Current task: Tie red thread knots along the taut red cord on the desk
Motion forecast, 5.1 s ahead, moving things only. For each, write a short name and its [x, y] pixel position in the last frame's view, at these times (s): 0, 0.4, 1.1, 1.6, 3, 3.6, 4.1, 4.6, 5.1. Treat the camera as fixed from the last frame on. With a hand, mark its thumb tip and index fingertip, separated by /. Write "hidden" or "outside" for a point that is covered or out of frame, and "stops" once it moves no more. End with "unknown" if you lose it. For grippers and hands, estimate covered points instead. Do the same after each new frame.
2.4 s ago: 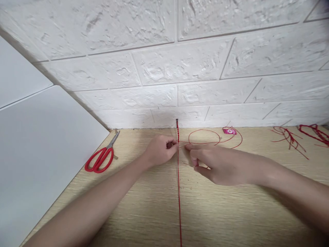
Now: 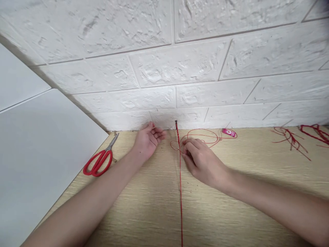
small pink packet: [229, 133] [229, 133] hidden hidden hidden [202, 133] [134, 138] [104, 149] [104, 149]
thin red knotting thread: [195, 139] [194, 139] [184, 141] [184, 141] [188, 147] [191, 148] [188, 155] [185, 155] [181, 153]
left hand: [155, 122]/[156, 127] [165, 149]/[171, 146] [153, 122]/[156, 133] [167, 133]/[167, 144] [168, 132]/[167, 144] [172, 137]/[167, 148] [173, 148]/[177, 134] [172, 145]/[177, 133] [171, 135]/[157, 150]
right hand: [186, 153]/[184, 157] [187, 154]/[186, 157] [187, 155]/[185, 158] [187, 152]/[190, 156] [200, 147]/[200, 150] [203, 134]/[201, 137] [141, 139]/[134, 143] [124, 136]/[112, 133] [189, 146]/[181, 146]

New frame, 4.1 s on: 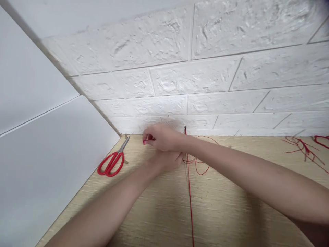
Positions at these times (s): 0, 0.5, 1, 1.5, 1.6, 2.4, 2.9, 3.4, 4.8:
small pink packet: [147, 141] [118, 150] stops
thin red knotting thread: [198, 160] [195, 160] [191, 158] [194, 153] [194, 153] [189, 150] [186, 151] [185, 151] [196, 148]
left hand: [183, 153]/[186, 139] [182, 149]/[187, 138] [181, 139]/[168, 153] [161, 138]/[166, 132] [166, 141]/[171, 136] [175, 141]/[175, 139] [173, 143]/[176, 139] [165, 139]/[167, 136] [178, 141]/[178, 140]
right hand: [153, 142]/[147, 145] [139, 138]/[129, 135] [199, 151]/[192, 151] [202, 142]/[198, 140] [201, 141]/[197, 140] [198, 138]/[194, 140] [196, 140]/[193, 142] [196, 140]/[193, 142] [223, 145]/[229, 147]

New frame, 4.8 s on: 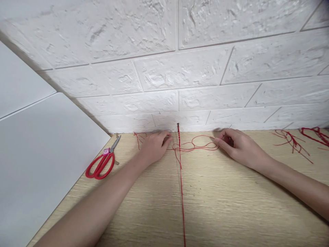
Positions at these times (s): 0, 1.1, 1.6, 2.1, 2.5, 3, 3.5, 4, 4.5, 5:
left hand: [171, 139]/[171, 137] [171, 139]/[171, 138] [171, 139]/[171, 138] [171, 139]/[171, 138] [171, 139]/[171, 138] [171, 139]/[171, 138] [171, 139]/[171, 138] [170, 139]/[169, 140] [170, 147]/[168, 149] [169, 145]/[168, 147]
right hand: [216, 141]/[221, 144] [223, 143]/[225, 142] [230, 134]/[233, 135] [262, 120]/[278, 112] [213, 151]/[206, 144] [217, 141]/[222, 145] [224, 135]/[224, 132] [229, 137]/[230, 134] [224, 138]/[229, 143] [221, 139]/[226, 143]

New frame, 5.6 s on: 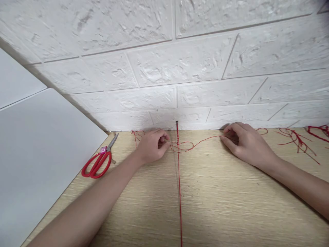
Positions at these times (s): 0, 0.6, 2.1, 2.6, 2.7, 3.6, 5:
thin red knotting thread: [186, 146] [185, 146] [182, 153] [184, 152] [185, 152] [188, 151] [196, 145]
left hand: [169, 143]/[168, 143] [171, 144]/[168, 144] [168, 141]/[169, 143] [177, 158]/[176, 160] [176, 157]/[175, 159] stops
right hand: [223, 137]/[226, 136] [218, 156]/[220, 155] [195, 158]/[195, 161] [196, 154]/[197, 158] [195, 154]/[196, 157] [198, 144]/[197, 152] [216, 113]/[231, 140]

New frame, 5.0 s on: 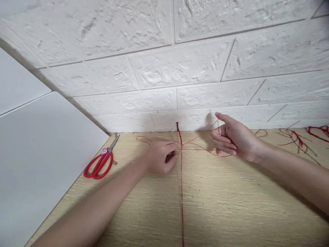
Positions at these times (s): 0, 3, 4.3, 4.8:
thin red knotting thread: [196, 145] [197, 150] [202, 151] [202, 151]
left hand: [175, 157]/[174, 158] [170, 139]/[169, 148] [173, 143]/[170, 149] [173, 143]/[170, 149]
right hand: [216, 115]/[230, 140] [223, 170]/[214, 171] unknown

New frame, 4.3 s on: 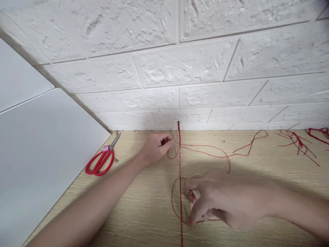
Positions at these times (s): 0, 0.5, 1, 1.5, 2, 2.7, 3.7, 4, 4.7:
thin red knotting thread: [203, 150] [203, 150] [203, 150] [203, 150] [203, 150] [203, 150] [200, 148] [198, 147] [196, 148]
left hand: [174, 141]/[171, 147] [174, 141]/[171, 148] [175, 142]/[171, 147] [175, 141]/[172, 147] [175, 141]/[172, 147] [175, 141]/[172, 147] [175, 143]/[172, 147] [175, 144]/[173, 147] [176, 152]/[180, 149]

